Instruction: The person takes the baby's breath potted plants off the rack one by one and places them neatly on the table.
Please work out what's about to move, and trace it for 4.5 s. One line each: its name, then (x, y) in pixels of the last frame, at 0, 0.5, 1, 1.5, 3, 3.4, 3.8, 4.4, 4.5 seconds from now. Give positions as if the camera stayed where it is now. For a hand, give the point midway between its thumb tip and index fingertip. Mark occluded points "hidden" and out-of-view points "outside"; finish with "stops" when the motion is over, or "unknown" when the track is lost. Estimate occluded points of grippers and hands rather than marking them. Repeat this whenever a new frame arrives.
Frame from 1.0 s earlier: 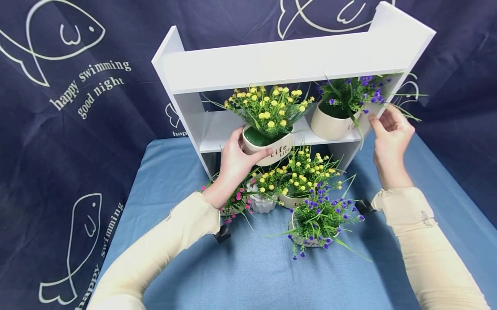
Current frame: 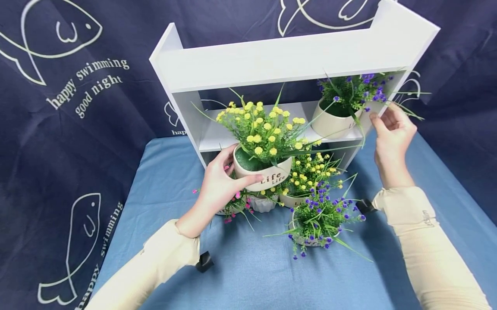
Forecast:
yellow baby's breath in cream pot: (263, 151) (255, 167) (251, 180) (249, 195) (262, 226) (264, 225) (266, 223) (271, 223) (272, 223)
left hand: (258, 160) (245, 176) (242, 190) (238, 202) (254, 233) (257, 231) (259, 229) stops

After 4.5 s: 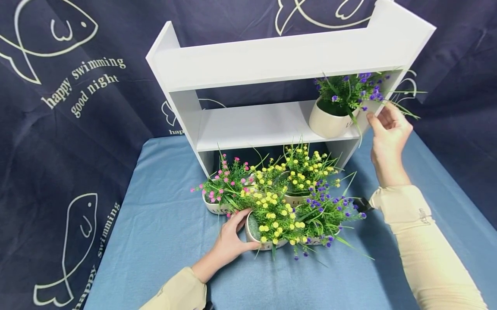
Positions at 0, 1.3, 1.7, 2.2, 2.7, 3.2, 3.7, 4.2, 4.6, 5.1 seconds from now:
left hand: (261, 227) (261, 233) (256, 235) (252, 232) (249, 219) (253, 199) (280, 182) (296, 154) (300, 141) (313, 122)

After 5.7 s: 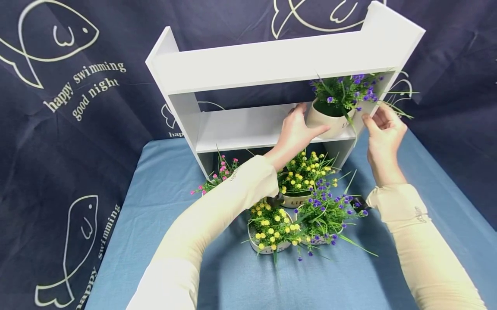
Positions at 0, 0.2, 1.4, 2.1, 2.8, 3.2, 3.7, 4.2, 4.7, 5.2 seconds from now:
purple baby's breath in cream pot: (333, 109) (334, 109) (336, 108) (331, 112) (320, 118) (315, 122) (308, 126) (299, 133) (288, 142) (273, 151)
left hand: (323, 112) (325, 111) (334, 109) (329, 114) (317, 119) (311, 123) (304, 130) (294, 137) (280, 144) (269, 161)

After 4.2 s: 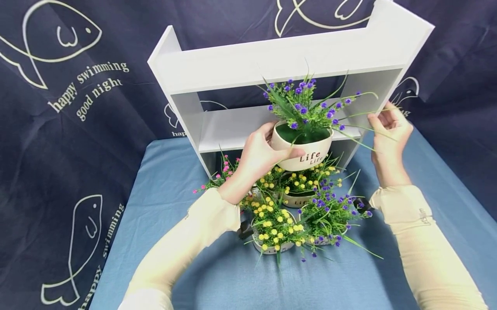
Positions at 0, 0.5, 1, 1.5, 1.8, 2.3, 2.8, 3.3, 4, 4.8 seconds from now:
purple baby's breath in cream pot: (302, 133) (291, 142) (276, 152) (256, 161) (240, 164) (194, 161) (158, 169) (151, 184) (145, 209) (165, 225)
left hand: (298, 137) (283, 144) (272, 162) (249, 172) (228, 167) (191, 170) (158, 181) (147, 197) (140, 226) (161, 232)

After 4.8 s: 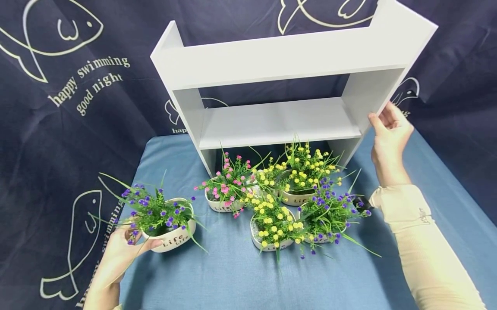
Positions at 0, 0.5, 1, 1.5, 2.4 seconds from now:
purple baby's breath in cream pot: (165, 221) (194, 229) (214, 234) (222, 232) (225, 228)
left hand: (161, 229) (187, 233) (208, 238) (216, 235) (222, 233)

